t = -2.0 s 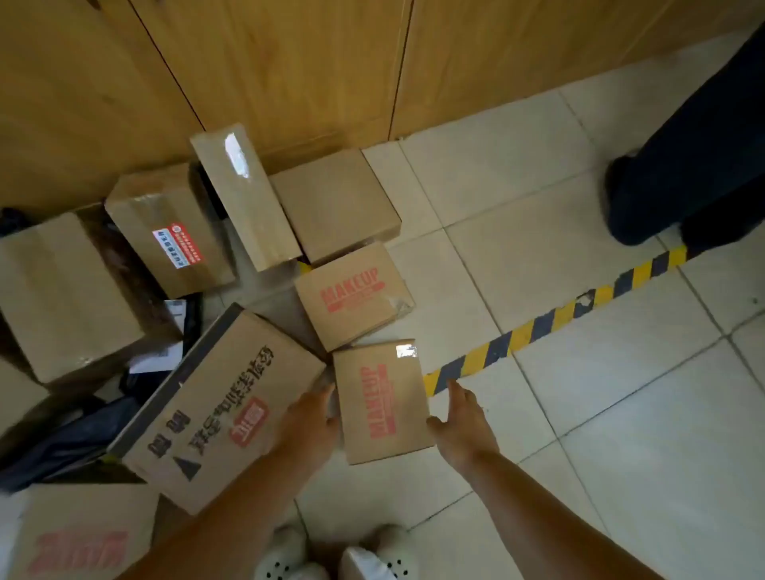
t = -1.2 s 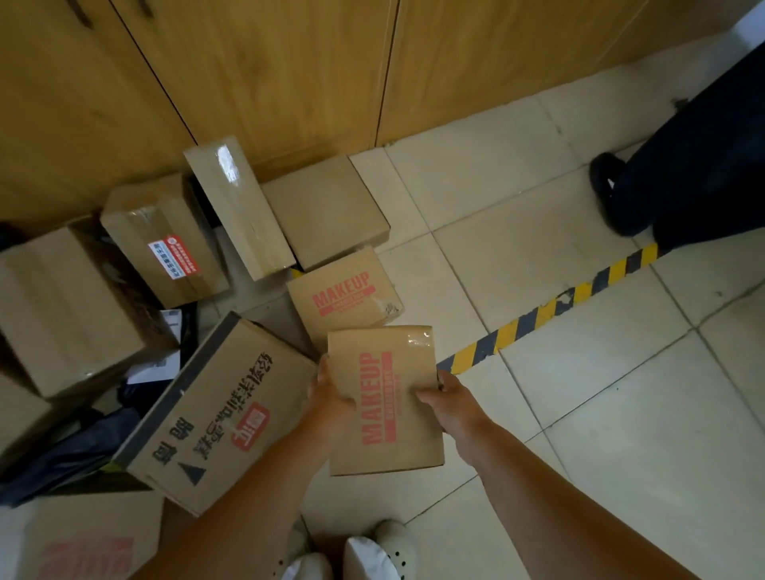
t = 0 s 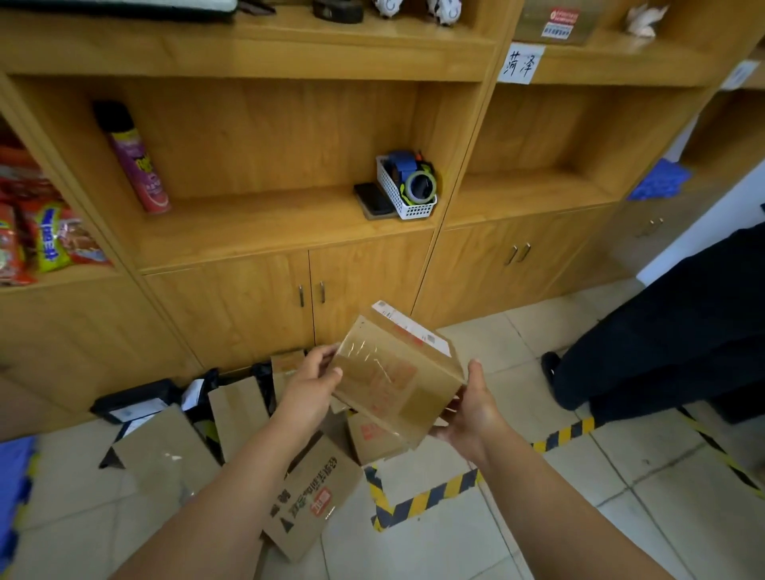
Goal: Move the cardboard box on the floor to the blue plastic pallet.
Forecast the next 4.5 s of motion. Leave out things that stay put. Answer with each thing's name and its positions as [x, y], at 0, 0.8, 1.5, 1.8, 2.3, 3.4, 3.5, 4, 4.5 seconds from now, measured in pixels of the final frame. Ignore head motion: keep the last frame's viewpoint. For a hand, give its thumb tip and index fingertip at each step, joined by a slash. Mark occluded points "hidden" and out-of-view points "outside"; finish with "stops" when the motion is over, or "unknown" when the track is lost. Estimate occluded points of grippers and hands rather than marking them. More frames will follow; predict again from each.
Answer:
cardboard MAKEUP box with label over red print: [397, 373] [430, 387] outside outside hidden hidden hidden hidden outside
left hand: [338, 368]/[341, 345] [412, 386]/[343, 388] outside outside unknown
right hand: [467, 362]/[431, 378] [469, 407]/[468, 409] outside/[201, 539] outside outside unknown

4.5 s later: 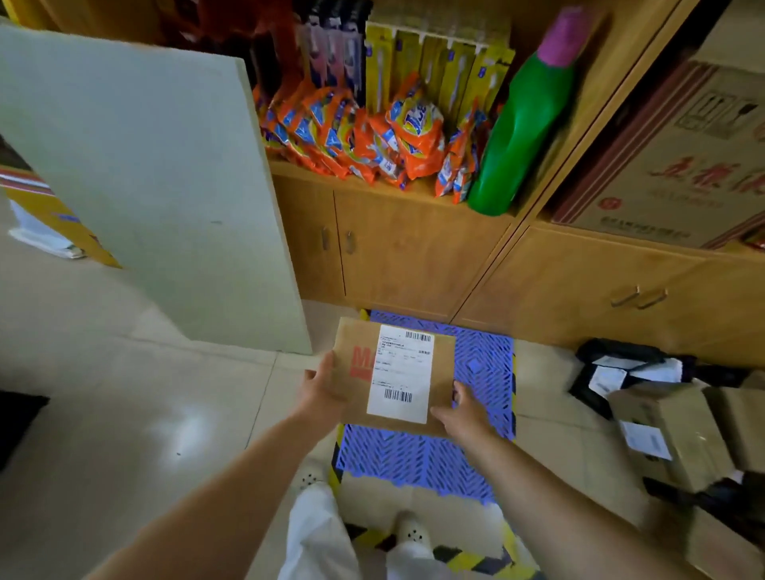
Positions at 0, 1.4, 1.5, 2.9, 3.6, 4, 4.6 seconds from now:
cardboard MAKEUP box with label over red print: [392, 377] [399, 333] [398, 332] [407, 331] stops
left hand: [337, 401]/[330, 350] [370, 344]/[376, 323] [369, 344]/[376, 322] [386, 335]/[398, 326] [449, 394]/[465, 381] [622, 571]/[639, 550] outside
right hand: [431, 408]/[445, 383] [413, 353]/[421, 332] [413, 352]/[421, 332] [460, 367]/[456, 352] [589, 503]/[583, 466] outside outside

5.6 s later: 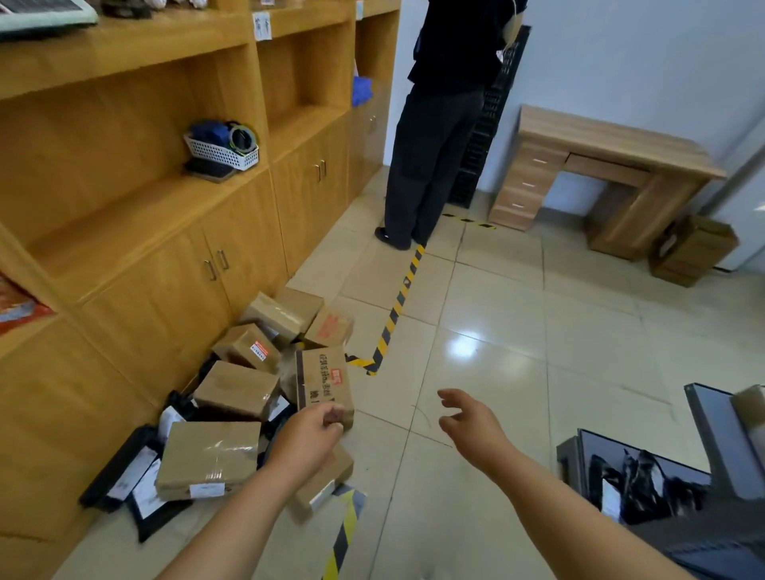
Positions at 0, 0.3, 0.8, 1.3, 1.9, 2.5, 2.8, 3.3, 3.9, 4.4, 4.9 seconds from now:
cardboard MAKEUP box with white label: [329, 328] [329, 328] [329, 328] [329, 328] [329, 328] [329, 328] [326, 326] [332, 321] [308, 246] [285, 183] [290, 160]
left hand: [337, 420]/[346, 405] [368, 349]/[373, 338] [372, 290]/[376, 279] [330, 241]/[328, 239] [312, 239]/[310, 240] [319, 295]/[316, 297] [318, 315]/[312, 323] [323, 319]/[317, 322] [297, 237]/[275, 241] [271, 168]/[262, 177] [295, 158]/[266, 145]
right hand: [447, 416]/[437, 390] [465, 340]/[458, 327] [450, 259]/[443, 256] [393, 215]/[387, 217] [358, 220]/[353, 225] [336, 274]/[334, 278] [332, 300]/[328, 299] [332, 299]/[333, 297] [316, 219]/[313, 217] [302, 141]/[303, 154] [305, 119]/[305, 137]

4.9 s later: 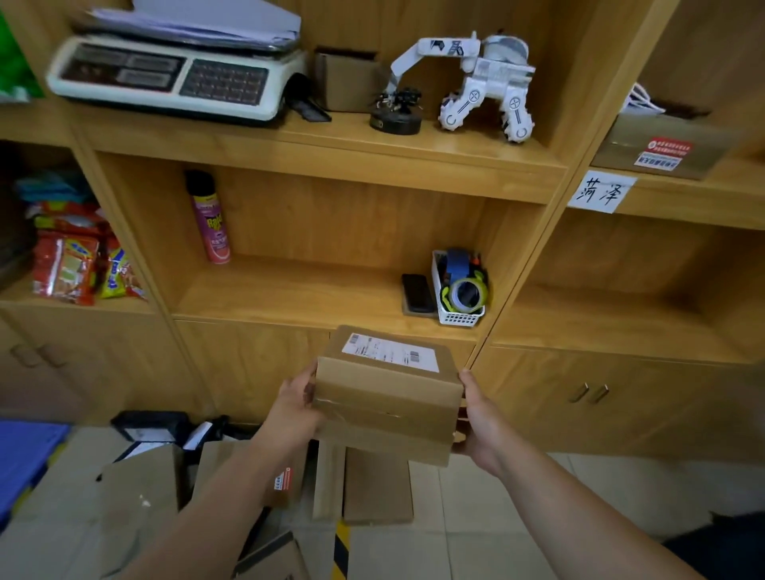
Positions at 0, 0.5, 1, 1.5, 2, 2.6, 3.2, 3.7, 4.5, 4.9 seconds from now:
cardboard MAKEUP box with white label: [388, 395] [408, 388] [370, 464] outside outside outside outside outside outside outside
left hand: [329, 417]/[325, 360] [369, 403]/[338, 384] [319, 525]/[291, 493] outside unknown
right hand: [459, 371]/[435, 392] [485, 435]/[492, 380] [459, 447]/[447, 437] outside outside outside outside outside outside outside

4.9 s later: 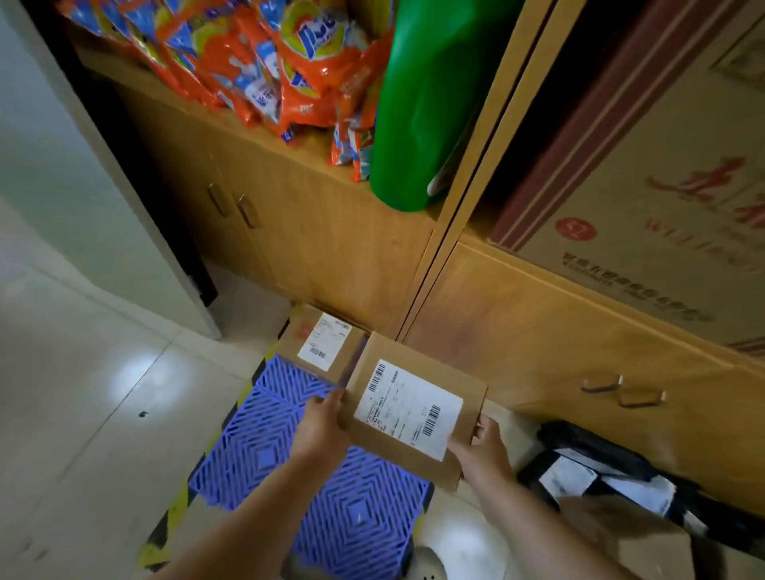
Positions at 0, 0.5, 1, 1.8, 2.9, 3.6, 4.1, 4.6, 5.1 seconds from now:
cardboard MAKEUP box with white label: [412, 408] [389, 391] [385, 377] [380, 376] [385, 377] stops
left hand: [340, 424]/[340, 383] [338, 388]/[342, 379] [347, 380]/[345, 365] [309, 364]/[296, 329] [311, 366]/[300, 331] [316, 362]/[312, 331] [310, 381]/[324, 356] [315, 383]/[351, 343] outside
right hand: [446, 441]/[462, 418] [399, 417]/[418, 398] [386, 399]/[412, 379] [383, 408]/[411, 377] [385, 409]/[410, 377] [391, 418]/[417, 380] [406, 409]/[419, 377] [503, 507]/[532, 458] unknown

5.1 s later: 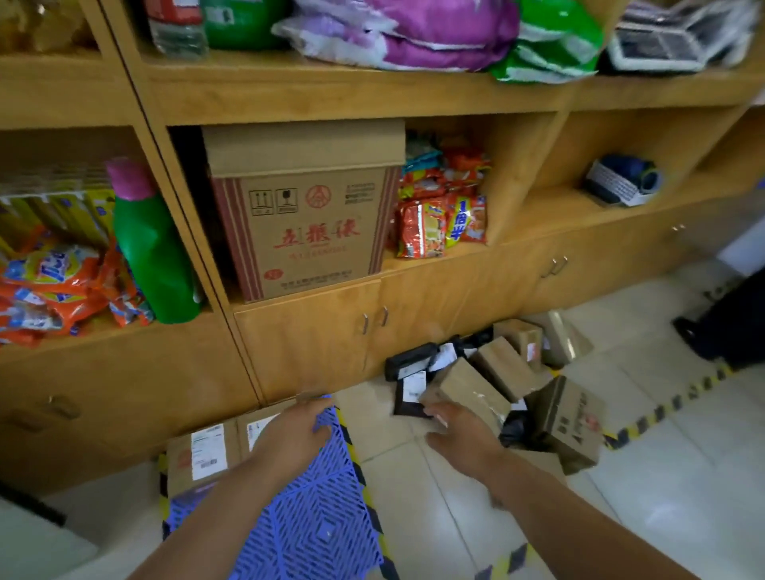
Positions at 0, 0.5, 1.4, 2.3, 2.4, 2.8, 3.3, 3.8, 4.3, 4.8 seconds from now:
left hand: [331, 421]/[333, 393] [643, 522]/[635, 483] [758, 391]/[743, 376] outside/[761, 324] outside/[747, 314] [722, 276]/[706, 273] [687, 266]/[670, 265] [627, 300]/[614, 302] [569, 333]/[551, 330] [561, 337]/[545, 336]
right hand: [427, 429]/[424, 403] outside/[751, 553] outside outside outside outside [729, 255]/[715, 255] [646, 288]/[637, 289] [587, 326]/[579, 324] [575, 329]/[570, 327]

